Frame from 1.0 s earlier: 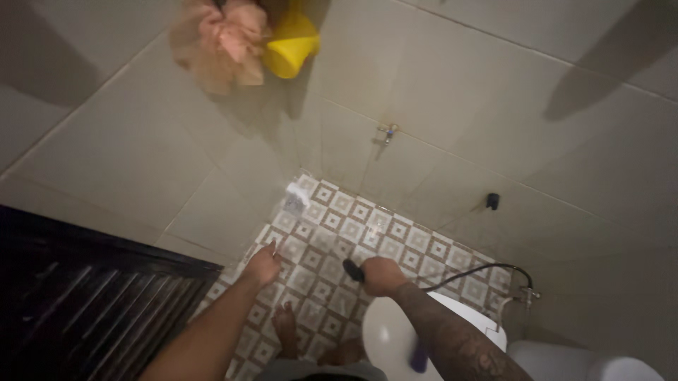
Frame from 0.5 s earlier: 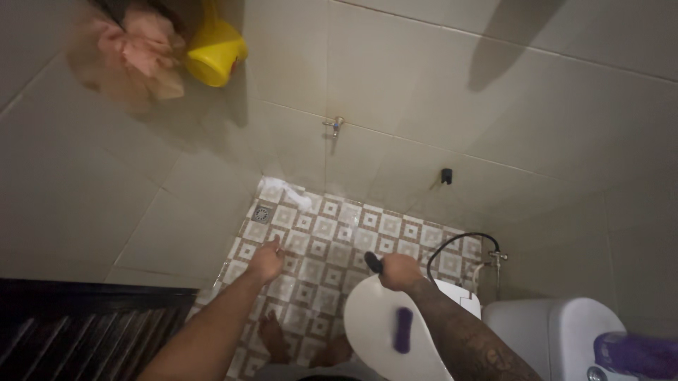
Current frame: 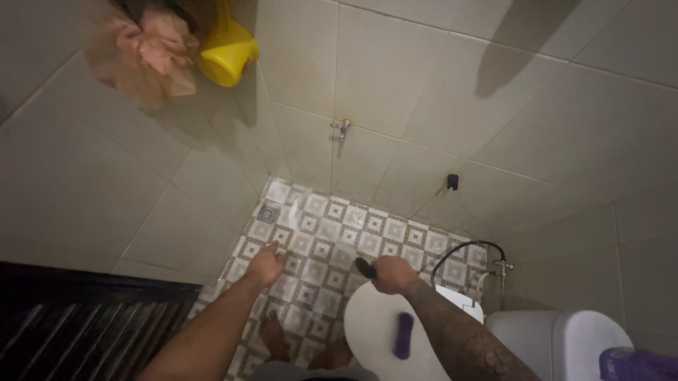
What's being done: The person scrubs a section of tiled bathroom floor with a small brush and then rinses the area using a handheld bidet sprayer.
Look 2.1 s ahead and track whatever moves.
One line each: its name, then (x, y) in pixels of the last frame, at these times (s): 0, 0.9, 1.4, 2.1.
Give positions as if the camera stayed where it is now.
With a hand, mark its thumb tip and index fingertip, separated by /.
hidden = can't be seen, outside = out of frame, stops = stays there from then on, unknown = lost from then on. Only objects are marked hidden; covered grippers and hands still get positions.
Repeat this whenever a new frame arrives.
black handheld bidet sprayer: (367, 269) (433, 244) (494, 187) (469, 171)
left hand: (280, 254)/(273, 242) (384, 211)/(373, 215) (382, 186)/(376, 190) (423, 190)/(427, 188)
right hand: (378, 278)/(378, 277) (422, 252)/(428, 251) (485, 182)/(481, 188) (472, 194)/(479, 193)

